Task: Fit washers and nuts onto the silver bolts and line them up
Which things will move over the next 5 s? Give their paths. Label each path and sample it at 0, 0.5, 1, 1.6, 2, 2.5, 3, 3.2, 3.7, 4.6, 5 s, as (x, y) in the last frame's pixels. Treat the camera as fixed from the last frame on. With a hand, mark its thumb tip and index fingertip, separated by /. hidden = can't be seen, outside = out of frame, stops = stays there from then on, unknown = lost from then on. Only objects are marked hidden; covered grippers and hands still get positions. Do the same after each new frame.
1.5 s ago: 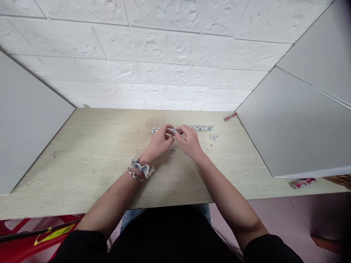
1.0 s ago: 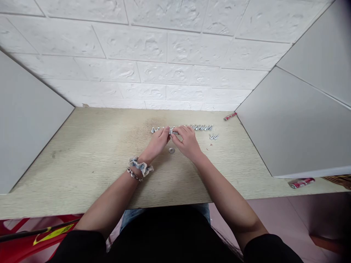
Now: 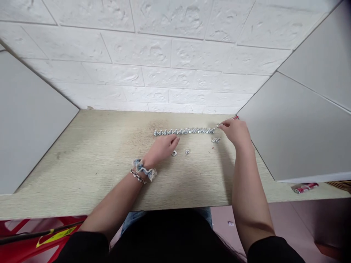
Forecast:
silver bolt: (214, 140) (214, 140) (215, 138) (179, 140) (170, 128) (170, 128) (171, 129) (176, 134) (180, 138) stops
flat silver washer: (174, 153) (174, 153) (174, 153) (174, 153) (174, 153) (172, 152) (176, 148) (183, 136) stops
left hand: (179, 138)/(176, 146) (179, 146)/(174, 154) (180, 142)/(176, 149) (183, 143)/(183, 145) (173, 128)/(173, 130) (174, 129)/(175, 130) (174, 129)/(174, 131) (177, 134)/(177, 138) (180, 142)/(179, 147) (183, 143)/(183, 144) (180, 143)/(185, 137)
right hand: (218, 126)/(217, 126) (218, 130)/(216, 129) (215, 137)/(216, 140) (181, 141)/(180, 140) (176, 156)/(174, 149) (173, 157)/(173, 154) (175, 151)/(175, 148) (183, 141)/(180, 137) (181, 141)/(178, 137) stops

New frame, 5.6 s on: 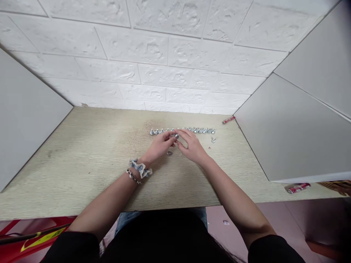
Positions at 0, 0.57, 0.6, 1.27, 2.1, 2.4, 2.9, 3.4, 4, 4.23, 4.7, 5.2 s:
silver bolt: (176, 137) (166, 129) (166, 129) (167, 130) (176, 139) (176, 139) (176, 139) (176, 137) (175, 135) (174, 138) stops
flat silver washer: (177, 137) (166, 130) (166, 130) (167, 130) (176, 139) hidden hidden hidden (175, 135) (174, 138) hidden hidden
small silver nut: (183, 151) (183, 150) (183, 150) (182, 144) (178, 139) (178, 139) (178, 139) (177, 137) (177, 135) (176, 138) stops
left hand: (178, 138)/(180, 135) (168, 132)/(168, 130) (168, 132)/(168, 129) (172, 131)/(173, 131) (176, 142)/(181, 138) (176, 142)/(180, 139) (177, 142)/(182, 138) (178, 144)/(182, 142) (173, 139)/(175, 136) (173, 141)/(176, 138) stops
right hand: (178, 143)/(172, 131) (181, 156)/(181, 151) (182, 156)/(181, 152) (183, 146)/(181, 146) (180, 141)/(176, 138) (179, 142)/(174, 139) (178, 141)/(174, 139) (178, 140)/(182, 146) (180, 141)/(176, 136) (178, 142)/(173, 139) (179, 141)/(183, 147) (179, 142)/(176, 139)

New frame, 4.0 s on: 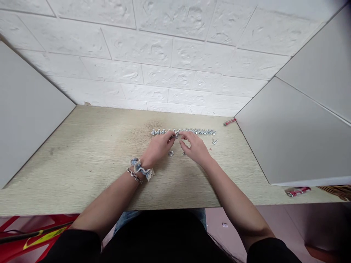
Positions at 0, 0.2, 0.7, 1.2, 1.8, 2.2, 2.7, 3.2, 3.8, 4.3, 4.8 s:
right hand: (181, 142)/(177, 137) (179, 143)/(175, 140) (180, 141)/(184, 147) (180, 142)/(177, 139) (181, 139)/(186, 149) (182, 142)/(178, 136) (181, 139)/(185, 148) (180, 144)/(176, 139) (182, 140)/(184, 145) (182, 138)/(189, 151) (179, 144)/(176, 140)

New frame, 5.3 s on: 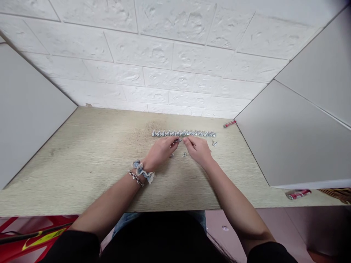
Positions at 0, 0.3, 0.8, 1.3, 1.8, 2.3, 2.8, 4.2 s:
right hand: (183, 140)/(184, 146) (181, 144)/(177, 139) (183, 141)/(186, 147) (181, 142)/(180, 145) (182, 144)/(179, 140) (184, 138)/(185, 146) (181, 144)/(177, 140) (181, 141)/(181, 148)

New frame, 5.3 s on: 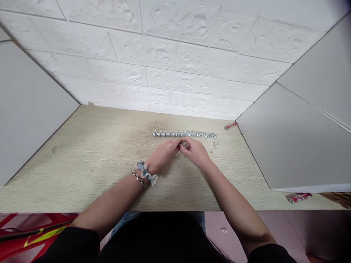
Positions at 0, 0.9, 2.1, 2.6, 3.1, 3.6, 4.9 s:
silver bolt: (181, 142) hidden hidden (149, 134) stops
silver bolt: (216, 145) (216, 145) (214, 144) (174, 141) (166, 133) (170, 136) (176, 144)
flat silver washer: (172, 155) (172, 155) (172, 155) (172, 155) (171, 154) (174, 152) (178, 144)
right hand: (181, 146)/(179, 145) (188, 140)/(183, 136) (216, 143)/(212, 145) (175, 149)/(172, 141) (171, 157)/(170, 155) (174, 152)/(174, 154) (179, 142)/(179, 142)

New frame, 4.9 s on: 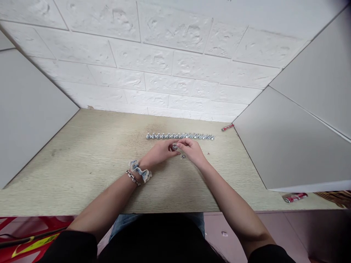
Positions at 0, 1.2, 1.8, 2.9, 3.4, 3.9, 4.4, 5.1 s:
left hand: (180, 152)/(183, 144) (178, 142)/(179, 142) (175, 140)/(175, 142) (174, 142)/(178, 143) stops

